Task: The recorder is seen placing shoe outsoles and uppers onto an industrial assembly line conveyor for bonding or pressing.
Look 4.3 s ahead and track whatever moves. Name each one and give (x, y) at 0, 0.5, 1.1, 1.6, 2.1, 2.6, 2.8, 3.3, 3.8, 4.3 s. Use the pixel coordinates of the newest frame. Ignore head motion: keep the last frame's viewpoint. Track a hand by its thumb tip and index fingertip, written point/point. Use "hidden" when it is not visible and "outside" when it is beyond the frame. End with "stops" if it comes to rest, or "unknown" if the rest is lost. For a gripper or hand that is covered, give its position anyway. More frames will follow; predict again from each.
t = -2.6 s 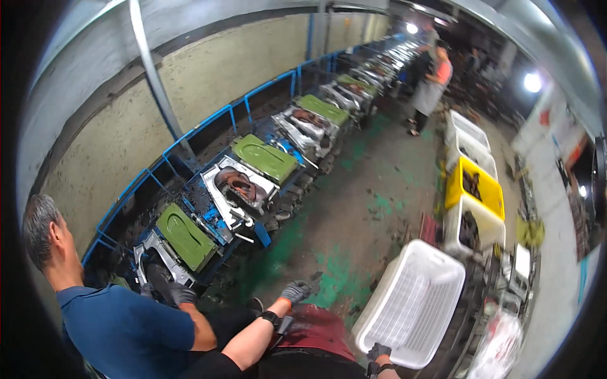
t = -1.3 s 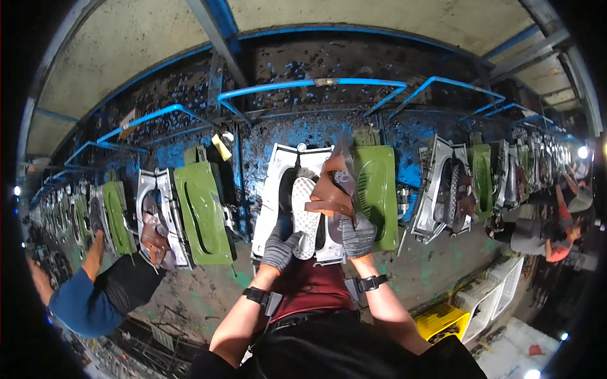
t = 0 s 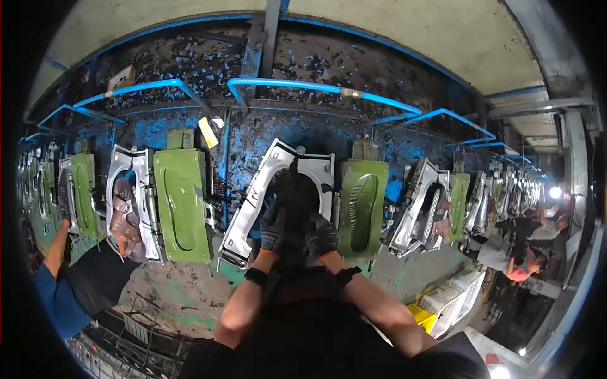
brown sandal upper with black insole: (296, 213) (306, 215) (310, 223) (312, 228) (308, 221) (313, 225) (312, 229) (317, 224) stops
brown sandal upper with black insole: (441, 220) (441, 220) (441, 220) (441, 220) (441, 220) (441, 220) (441, 220) (441, 220) (431, 216) (432, 207)
hinged silver mold frame: (280, 207) (280, 207) (275, 209) (304, 219) (300, 216) (295, 214) (300, 215) (307, 211) (310, 222) (310, 222)
left hand: (284, 211)/(280, 200) (285, 214)/(276, 208) (251, 263)/(224, 232) (290, 262)/(278, 243) (315, 213)/(310, 187) (328, 215)/(314, 187) (310, 190)/(297, 177) (272, 219)/(266, 215) (434, 247)/(438, 239) (445, 208)/(443, 190)
right hand: (304, 224)/(310, 217) (303, 227)/(308, 222) (289, 214)/(288, 213) (301, 238)/(299, 216) (294, 280)/(303, 249) (301, 288)/(298, 280) (312, 283)/(305, 276) (328, 283)/(313, 273) (431, 251)/(431, 249) (456, 221)/(455, 221)

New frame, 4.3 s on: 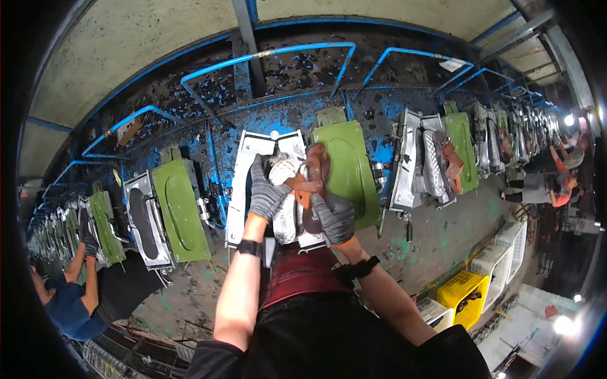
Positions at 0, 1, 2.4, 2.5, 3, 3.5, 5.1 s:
brown sandal upper with black insole: (311, 185) (277, 222) (284, 198) (283, 200) (277, 197) (284, 197) (295, 195)
hinged silver mold frame: (273, 191) (273, 191) (279, 199) (284, 197) (280, 200) (278, 199) (296, 194)
left hand: (291, 184)/(274, 162) (262, 205)/(266, 203) (283, 258)/(266, 239) (289, 264)/(267, 240) (280, 245)/(284, 235) (302, 192)/(286, 160) (240, 190)/(251, 189)
right hand: (313, 200)/(317, 199) (281, 205)/(290, 206) (275, 205)/(270, 198) (278, 208)/(268, 197) (286, 262)/(292, 227) (292, 263)/(292, 238) (326, 271)/(304, 260)

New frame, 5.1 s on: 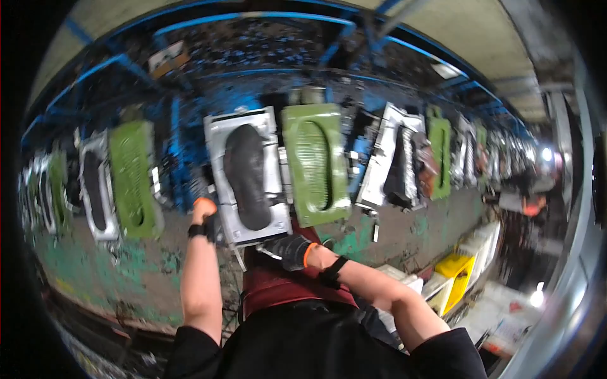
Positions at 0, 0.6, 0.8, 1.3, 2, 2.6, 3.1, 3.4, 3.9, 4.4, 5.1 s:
brown sandal upper with black insole: (428, 166) (420, 155) (424, 153) (432, 115) (387, 172) (398, 152) (398, 154) (408, 159) stops
hinged silver mold frame: (393, 159) (393, 159) (393, 159) (393, 159) (393, 159) (393, 159) (393, 159) (388, 158) (403, 160) (409, 159) (388, 159)
textured silver shoe last: (408, 166) (408, 166) (408, 166) (388, 167) hidden hidden hidden hidden hidden hidden hidden
left hand: (190, 169)/(202, 169) (414, 192)/(414, 186) (417, 185)/(414, 180) (392, 168)/(380, 158) (364, 162)/(347, 164) (376, 139)/(361, 140) (386, 185)/(375, 173) (376, 194)/(361, 180) (393, 196)/(378, 182) (407, 155)/(403, 137) (414, 153)/(406, 133)
right hand: (277, 262)/(254, 249) (416, 194)/(421, 189) (414, 185)/(416, 184) (413, 144)/(413, 146) (384, 164)/(384, 169) (398, 170)/(398, 169) (390, 162)/(386, 161) (396, 159)/(391, 158) (395, 179)/(396, 157) (402, 226)/(403, 192) (390, 229)/(384, 220)

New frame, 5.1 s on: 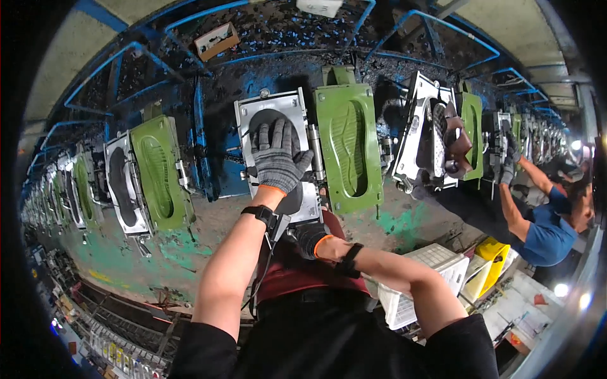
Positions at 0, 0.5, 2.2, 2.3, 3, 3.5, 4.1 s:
brown sandal upper with black insole: (456, 144) (456, 144) (433, 110) (409, 130) (434, 148) (435, 133) (443, 140)
hinged silver mold frame: (278, 161) (285, 161) (307, 155) stops
textured silver shoe last: (438, 142) (438, 142) (437, 163) (429, 182) hidden hidden hidden
left hand: (307, 153)/(287, 124) (237, 172)/(247, 170) (437, 156)/(433, 141) (422, 176)/(416, 166) (420, 136)/(414, 132) (425, 125)/(410, 123) (404, 192)/(392, 171)
right hand: (291, 248)/(292, 235) (301, 239)/(290, 227) (421, 144)/(419, 143) (397, 165)/(396, 164) (435, 145)/(435, 143) (439, 152)/(436, 148) (434, 143)/(428, 134)

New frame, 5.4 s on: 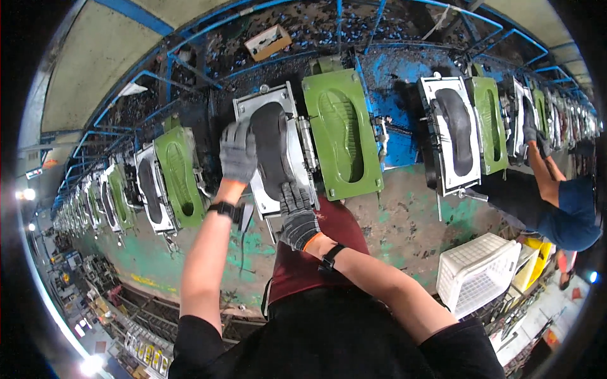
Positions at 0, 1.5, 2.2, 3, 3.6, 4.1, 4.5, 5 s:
left hand: (252, 135)/(250, 119) (253, 141)/(238, 129) (238, 156)/(231, 152) (272, 194)/(281, 178) (269, 165)/(264, 166) (300, 164)/(286, 120) (288, 140)/(278, 113) (299, 146)/(281, 117)
right hand: (280, 229)/(285, 191) (307, 229)/(298, 220) (295, 223)/(288, 217) (291, 210)/(300, 190) (275, 202)/(272, 181) (286, 231)/(295, 188) (280, 233)/(289, 189) (289, 245)/(290, 226)

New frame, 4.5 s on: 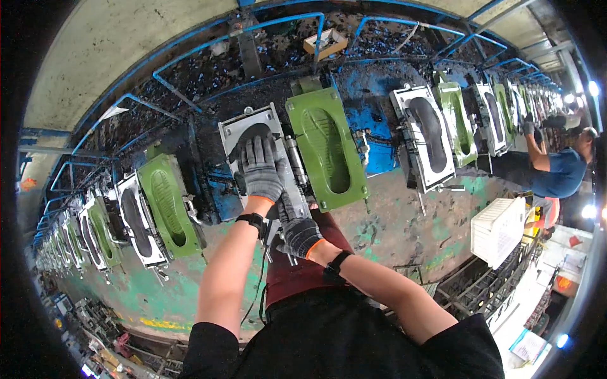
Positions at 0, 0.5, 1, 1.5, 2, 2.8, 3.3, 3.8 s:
left hand: (278, 157)/(266, 133) (289, 162)/(269, 136) (230, 153)/(225, 149) (237, 154)/(232, 147) (235, 160)/(228, 154) (219, 157)/(222, 147) (227, 150)/(229, 145) (243, 224)/(246, 216)
right hand: (280, 245)/(284, 203) (290, 256)/(286, 238) (306, 241)/(293, 234) (303, 243)/(297, 230) (383, 240)/(382, 237) (401, 231)/(398, 235) (383, 237)/(382, 241) (371, 262)/(371, 264)

